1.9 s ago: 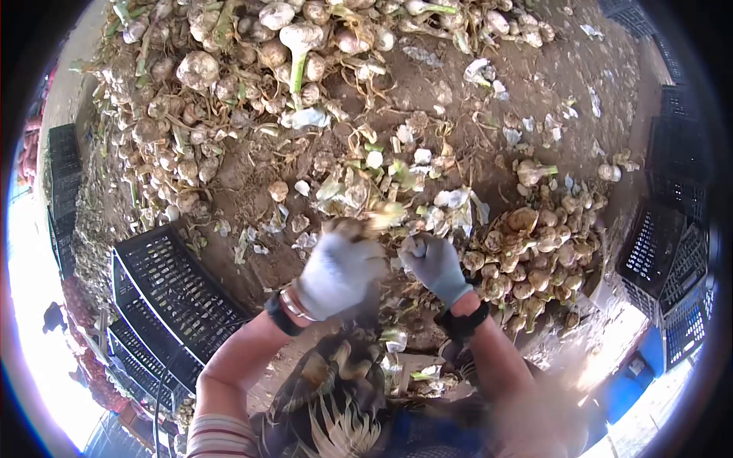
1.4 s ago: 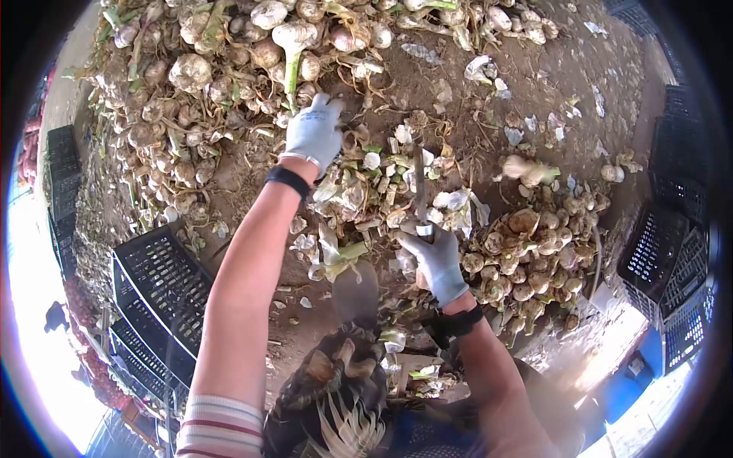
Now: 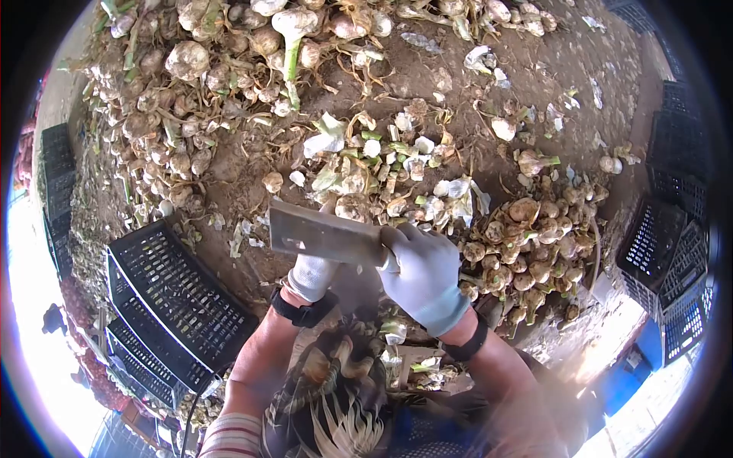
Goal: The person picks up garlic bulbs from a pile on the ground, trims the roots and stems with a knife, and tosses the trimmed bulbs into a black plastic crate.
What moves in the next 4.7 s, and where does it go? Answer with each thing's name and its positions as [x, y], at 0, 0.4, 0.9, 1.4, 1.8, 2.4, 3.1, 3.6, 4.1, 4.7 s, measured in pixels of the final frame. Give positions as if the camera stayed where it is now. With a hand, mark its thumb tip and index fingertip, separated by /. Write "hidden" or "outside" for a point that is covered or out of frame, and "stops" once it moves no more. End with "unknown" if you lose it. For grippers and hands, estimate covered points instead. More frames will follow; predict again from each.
cleaver knife: [330, 236] [420, 228] [344, 211] [428, 177] [472, 108] [324, 217] [407, 173] [412, 234] [452, 160] [336, 223]
garlic bulb: [350, 210] [359, 234] [353, 237] hidden hidden hidden hidden hidden hidden hidden
large garlic bulb with green stem: [294, 23] [294, 23] [294, 23] [293, 20] [349, 117] [342, 189] [350, 258] [352, 223] hidden hidden
garlic bulb: hidden hidden hidden hidden hidden [349, 82] [349, 82] [349, 82] [355, 93] [352, 193]
left hand: [344, 228]/[332, 197] [346, 239]/[365, 223] [349, 222]/[358, 215] [308, 46]/[275, 35] [337, 145]/[329, 108] [347, 234]/[327, 181] [361, 309]/[365, 230] [366, 254]/[389, 241] [355, 111]/[349, 88] [354, 220]/[351, 178]
right hand: [384, 252]/[385, 241] [414, 234]/[419, 231] [372, 241]/[377, 226] [405, 224]/[405, 223] [413, 152]/[409, 138] [379, 223]/[382, 217] [430, 208]/[432, 197] [409, 240]/[415, 239] [419, 204]/[417, 204] [391, 226]/[396, 221]

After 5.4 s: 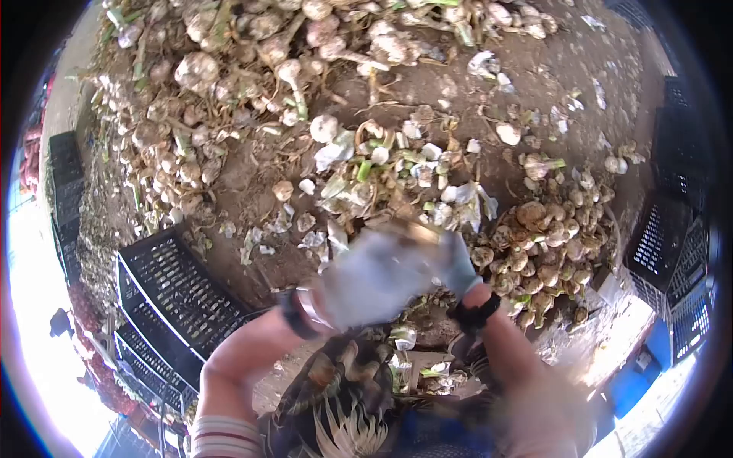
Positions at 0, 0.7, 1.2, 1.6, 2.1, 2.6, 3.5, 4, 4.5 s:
cleaver knife: [398, 179] [451, 131] [339, 235] [401, 193] [388, 221] [436, 190] [483, 197] [501, 181] [453, 138]
garlic bulb: [289, 71] [370, 157] [354, 208] [356, 230] hidden hidden hidden hidden hidden
white garlic bulb: [324, 128] [324, 128] [324, 128] [324, 128] [324, 128] [324, 128] [137, 325] hidden hidden
garlic bulb: [389, 48] [389, 48] [389, 48] [389, 48] [389, 48] [389, 48] [389, 48] [381, 96] [370, 159]
left hand: [426, 289]/[441, 271] [342, 182]/[347, 167] [360, 241]/[343, 203] [371, 261]/[371, 217] [467, 299]/[501, 286] [304, 129]/[310, 109] [154, 329]/[127, 309] [414, 53]/[415, 19] [387, 168]/[368, 138]
right hand: [425, 246]/[419, 234] [406, 182]/[403, 174] [397, 237]/[392, 226] [423, 226]/[422, 218] [397, 261]/[397, 260] [417, 233]/[416, 230] [444, 243]/[445, 236] [466, 214]/[467, 211] [417, 181]/[416, 169]

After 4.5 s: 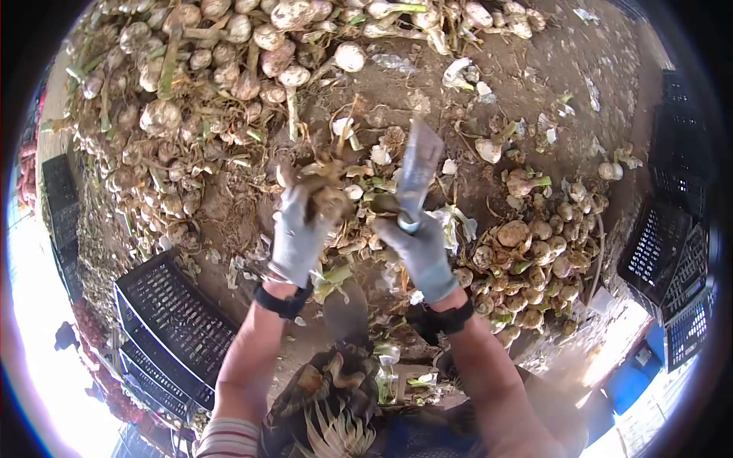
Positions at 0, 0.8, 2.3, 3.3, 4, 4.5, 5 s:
cleaver knife: [417, 172] [319, 275] [413, 221] [344, 243] [419, 204] [484, 170] [322, 277]
garlic bulb: [328, 203] [325, 251] hidden hidden hidden hidden hidden
small garlic bulb: hidden [248, 206] hidden [319, 274] hidden hidden hidden
white garlic bulb: [349, 56] [349, 56] [349, 56] [349, 56] [349, 56] [371, 162] [333, 239]
left hand: [347, 208]/[329, 176] [342, 282]/[326, 230] [266, 208]/[244, 177] [333, 275]/[327, 258] [419, 168]/[415, 127] [369, 187]/[353, 142] [337, 273]/[324, 237]
right hand: [377, 222]/[378, 207] [372, 280]/[372, 273] [395, 270]/[401, 265] [382, 276]/[385, 269] [380, 277]/[380, 269] [422, 211]/[422, 197] [375, 282]/[374, 270]

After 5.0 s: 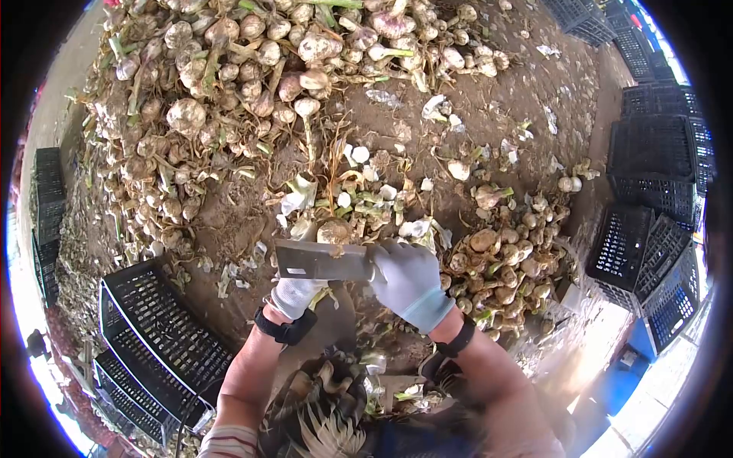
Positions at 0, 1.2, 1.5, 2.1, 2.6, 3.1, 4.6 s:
cleaver knife: [326, 261] [388, 265] [405, 216] [356, 241] [384, 208] [381, 155] [403, 215]
white garlic bulb: [333, 234] [314, 251] [391, 262] hidden hidden hidden hidden
garlic bulb with long stem: [306, 106] [306, 106] [306, 106] [306, 106] [308, 106] [350, 210] hidden
left hand: [336, 264]/[325, 232] [334, 293]/[344, 285] [395, 271]/[402, 268] [284, 191]/[301, 206] [333, 138]/[311, 136] [360, 228]/[357, 202] [418, 146]/[396, 114]
right hand: [372, 265]/[372, 254] [381, 273]/[382, 268] [393, 263]/[391, 261] [363, 280]/[363, 281] [370, 246]/[371, 245] [360, 201]/[358, 191] [399, 242]/[396, 237]

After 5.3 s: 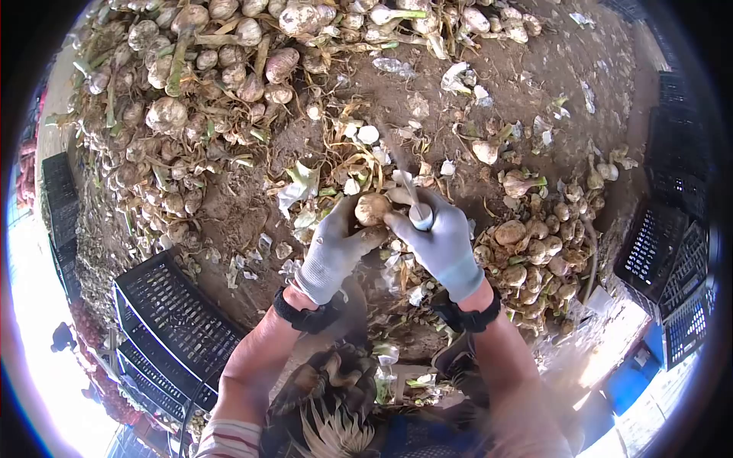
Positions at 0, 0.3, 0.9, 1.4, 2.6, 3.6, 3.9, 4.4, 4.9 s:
cleaver knife: [408, 185] [342, 254] [359, 217] [408, 216] [324, 264] [386, 229] [406, 208] [397, 156] [312, 262]
garlic bulb: [372, 208] [357, 223] [352, 239] hidden hidden hidden hidden hidden hidden
garlic bulb: hidden hidden hidden hidden [335, 236] [416, 300] hidden hidden hidden
garlic bulb: hidden hidden hidden hidden [264, 150] [264, 150] [273, 142] [335, 227] [322, 234]
left hand: [382, 234]/[378, 202] [362, 252]/[348, 213] [362, 274]/[370, 260] [323, 98]/[299, 47] [344, 266]/[334, 229] [408, 323]/[424, 313] [290, 146]/[264, 137] [352, 246]/[332, 192] [325, 265]/[330, 246]
right hand: [395, 215]/[399, 199] [398, 259]/[396, 245] [393, 248]/[393, 233] [395, 267]/[395, 259] [377, 260]/[373, 250] [405, 265]/[391, 260] [392, 256]/[392, 249] [359, 218]/[356, 202] [366, 266]/[369, 261]

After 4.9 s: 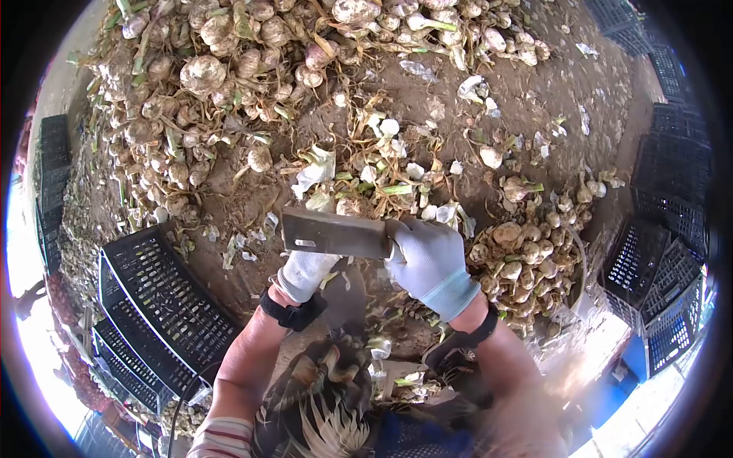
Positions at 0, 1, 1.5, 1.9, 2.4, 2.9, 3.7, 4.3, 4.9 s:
cleaver knife: [337, 235] [370, 210] [407, 179] [372, 215] [328, 240] [328, 227] [405, 190] [400, 165] [329, 266]
garlic bulb: [259, 159] [259, 159] [271, 161] [332, 211] [337, 219] hidden hidden hidden hidden
large garlic bulb: [203, 74] [203, 74] [203, 74] [203, 74] [203, 74] [203, 74] [277, 152] [341, 218] [336, 231]
left hand: [347, 241]/[347, 226] [398, 264]/[431, 232] [280, 172]/[263, 151] [344, 229]/[334, 196] [338, 257]/[333, 225] [348, 264]/[357, 253] [221, 126]/[207, 107] [360, 249]/[333, 195] [319, 244]/[316, 212]
right hand: [390, 242]/[393, 237] [364, 271]/[368, 262] [377, 228]/[376, 219] [360, 236]/[363, 224] [372, 246]/[373, 240] [385, 244]/[381, 234] [392, 234]/[393, 226] [370, 211]/[361, 209] [382, 255]/[385, 252]

